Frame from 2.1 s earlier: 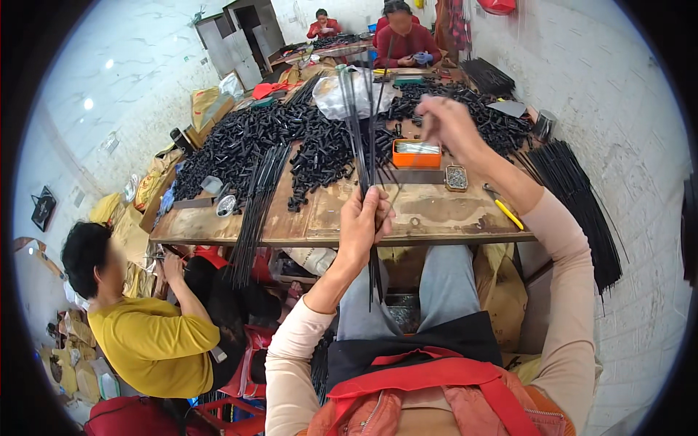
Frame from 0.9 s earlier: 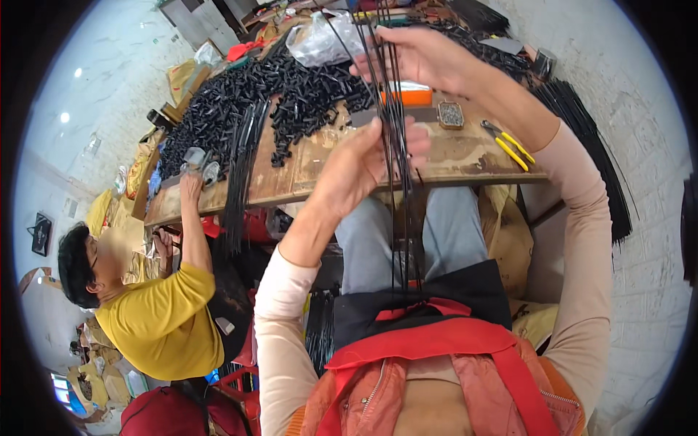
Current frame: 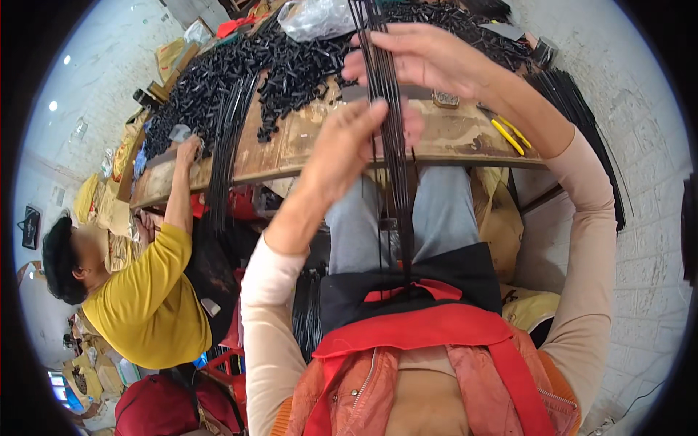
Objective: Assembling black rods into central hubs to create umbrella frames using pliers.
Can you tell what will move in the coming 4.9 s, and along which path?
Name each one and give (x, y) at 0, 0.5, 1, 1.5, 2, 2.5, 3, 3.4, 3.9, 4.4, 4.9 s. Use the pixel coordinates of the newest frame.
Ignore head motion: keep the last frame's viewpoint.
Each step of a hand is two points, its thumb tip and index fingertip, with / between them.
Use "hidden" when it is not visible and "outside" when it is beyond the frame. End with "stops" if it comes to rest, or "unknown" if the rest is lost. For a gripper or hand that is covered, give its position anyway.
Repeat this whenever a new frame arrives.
bundle of black umbrella ribs: (390, 131) (401, 131) (407, 134) (388, 100) (384, 141) (384, 122) (384, 108) (379, 105) (379, 96) (376, 120) (378, 123)
left hand: (382, 101)/(405, 104) (396, 126)/(415, 126) (398, 115)/(422, 118) (359, 93)/(395, 91) (358, 102)/(362, 99) (375, 115)/(380, 99) (384, 126)/(388, 110) (382, 132)/(389, 109) (386, 123)/(390, 99) (375, 98)/(379, 86) (376, 97)/(380, 86)
right hand: (376, 30)/(353, 41) (384, 57)/(361, 62) (394, 52)/(371, 65) (376, 82)/(363, 79) (378, 155)/(373, 154) (381, 163)/(371, 157) (399, 118)/(392, 111) (387, 99)/(379, 95) (409, 60)/(407, 57) (415, 97)/(385, 79) (418, 99)/(392, 78)

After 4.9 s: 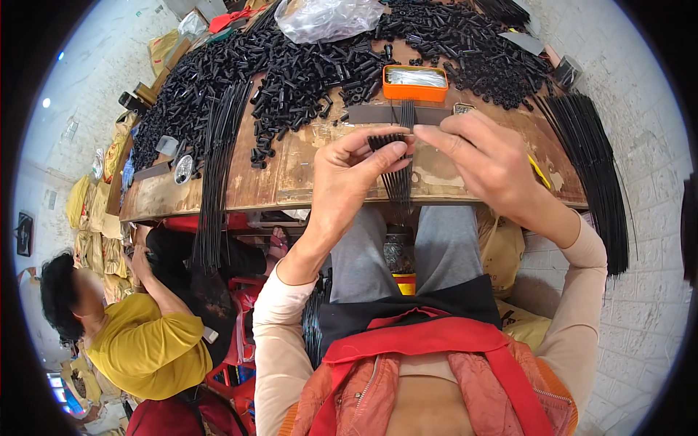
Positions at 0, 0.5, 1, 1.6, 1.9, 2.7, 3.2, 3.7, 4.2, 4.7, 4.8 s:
bundle of black umbrella ribs: (399, 180) (399, 182) (402, 178) (405, 171) (403, 168) (403, 169) (402, 182) (402, 196) (402, 209) stops
thin silver wire: (408, 132) (410, 141) (402, 139) (393, 235) (391, 246) (382, 247) hidden hidden hidden hidden hidden
thin silver wire: hidden hidden hidden hidden (402, 73) (403, 92) (406, 94) (399, 101) stops
thin silver wire: hidden hidden hidden hidden hidden hidden hidden hidden (406, 81) (396, 107) (396, 107)
left hand: (400, 146)/(405, 129) (404, 153)/(409, 134) (403, 206)/(407, 161) (411, 211)/(425, 171) (390, 201)/(425, 169) (392, 196)/(424, 170) unknown
right hand: (451, 152)/(425, 128) (455, 155)/(436, 135) (458, 106)/(446, 89) (419, 76)/(420, 74) (421, 93)/(416, 86) (430, 112)/(419, 103) (428, 106)/(427, 100) (418, 75)/(419, 72) (424, 87)/(422, 83) (434, 114)/(418, 104) (433, 114)/(417, 104)

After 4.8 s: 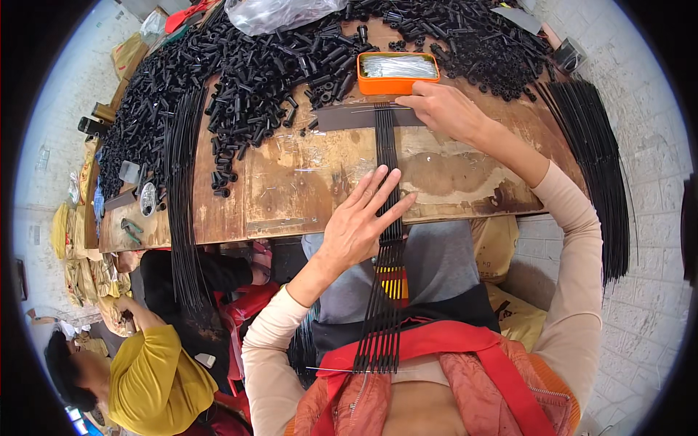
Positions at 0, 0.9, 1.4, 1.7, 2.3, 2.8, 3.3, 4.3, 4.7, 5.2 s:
bundle of black umbrella ribs: (390, 234) (389, 235) (389, 236) (390, 223) (451, 103) (400, 94) (482, 233) (423, 207) (416, 242) (390, 242)
thin silver wire: hidden (362, 370) (375, 367) (387, 335) hidden hidden hidden hidden hidden hidden
thin silver wire: (380, 110) (380, 110) (380, 110) (380, 110) hidden hidden hidden hidden hidden (384, 233)
thin silver wire: (376, 105) (374, 106) (381, 105) (388, 105) hidden hidden hidden hidden hidden (378, 225)
right hand: (422, 109)/(403, 99) (401, 102)/(395, 97) (412, 99)/(401, 94) (424, 177)/(389, 139) (477, 65)/(433, 83) (540, 288)/(653, 103) outside/(455, 4) (431, 225)/(414, 236) (411, 258)/(401, 264) (380, 245)/(382, 246)

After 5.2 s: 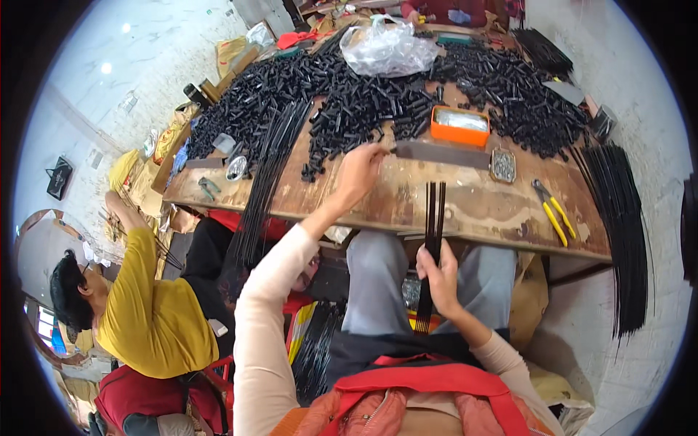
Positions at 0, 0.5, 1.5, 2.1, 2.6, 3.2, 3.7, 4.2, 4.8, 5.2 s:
bundle of black umbrella ribs: (431, 253) (436, 254) (436, 249) (425, 321) (425, 327) stops
thin silver wire: (429, 238) hidden hidden hidden (423, 262) stops
thin silver wire: (425, 233) hidden hidden hidden (417, 262) (416, 257) stops
long black plastic runner hub: hidden hidden (339, 180) (351, 212) (363, 247) (367, 248) (368, 260) stops
small black plastic notch hub: hidden hidden hidden hidden (380, 230) (385, 230) (394, 250) (396, 248) (400, 253) (400, 254)
left hand: (382, 156)/(386, 154) (388, 130)/(406, 122) (351, 182)/(343, 178) (469, 268)/(474, 251) (381, 234)/(388, 231) (385, 234)/(389, 230) (390, 251)/(398, 247) (390, 252)/(394, 236) (395, 256)/(400, 250) (394, 261)/(400, 254)
right hand: (423, 250)/(424, 253) (426, 250)/(429, 254) (426, 245)/(428, 247) (420, 282)/(413, 284) (415, 296)/(412, 293) (411, 292)/(410, 291) stops

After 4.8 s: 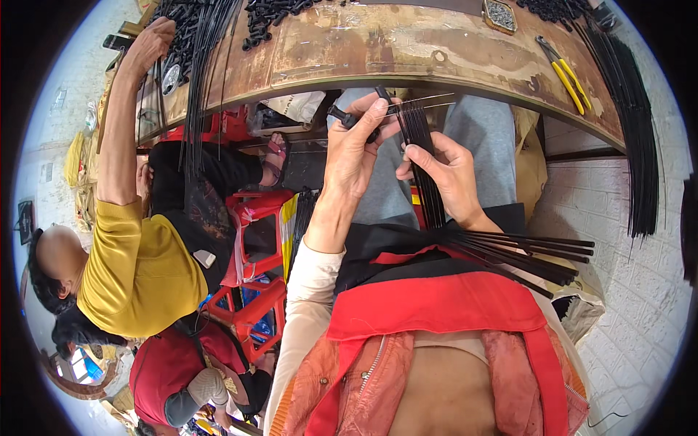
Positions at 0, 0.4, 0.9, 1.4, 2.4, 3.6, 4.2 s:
long black plastic runner hub: (345, 118) (343, 122) (348, 126) (355, 131) (365, 135) (382, 72) (389, 71)
small black plastic notch hub: (384, 99) (384, 101) (391, 99) (389, 102) (396, 105) stops
left hand: (379, 104)/(383, 96) (378, 110)/(384, 102) (386, 119)/(386, 99) (386, 117)/(391, 101) (388, 124)/(412, 116) (394, 80)/(394, 66) (397, 86)/(387, 70)
right hand: (410, 148)/(405, 146) (406, 148)/(402, 143) (412, 140)/(407, 138) (414, 141)/(402, 138) (413, 150)/(397, 137) (414, 143)/(400, 127) (414, 143)/(399, 123)

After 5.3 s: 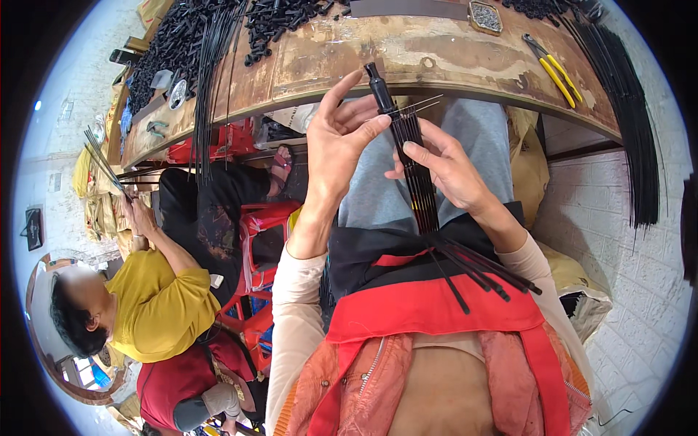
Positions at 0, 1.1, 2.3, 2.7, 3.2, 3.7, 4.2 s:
bundle of black umbrella ribs: (423, 202) (407, 177) (411, 160) (397, 169) (385, 151) stops
thin silver wire: (412, 112) (406, 112) (399, 98) (385, 104) (399, 97) hidden hidden
thin silver wire: (412, 106) (403, 107) (396, 93) (381, 99) (395, 92) hidden hidden
long black plastic runner hub: (378, 87) (358, 86) (356, 74) (348, 78) (357, 61) (355, 57) (356, 63)
small black plastic notch hub: (392, 112) (380, 118) (378, 107) (369, 112) (374, 96) stops
left hand: (389, 121)/(358, 77) (369, 126)/(370, 103) (372, 124)/(372, 96) (360, 117)/(364, 94) (384, 109)/(376, 97) (385, 101)/(376, 94) (380, 101)/(378, 97)
right hand: (407, 146)/(392, 130) (398, 151)/(393, 138) (399, 135)/(392, 131) (395, 142)/(389, 135) (389, 130)/(389, 121) (389, 117)/(385, 104) (387, 116)/(383, 108)

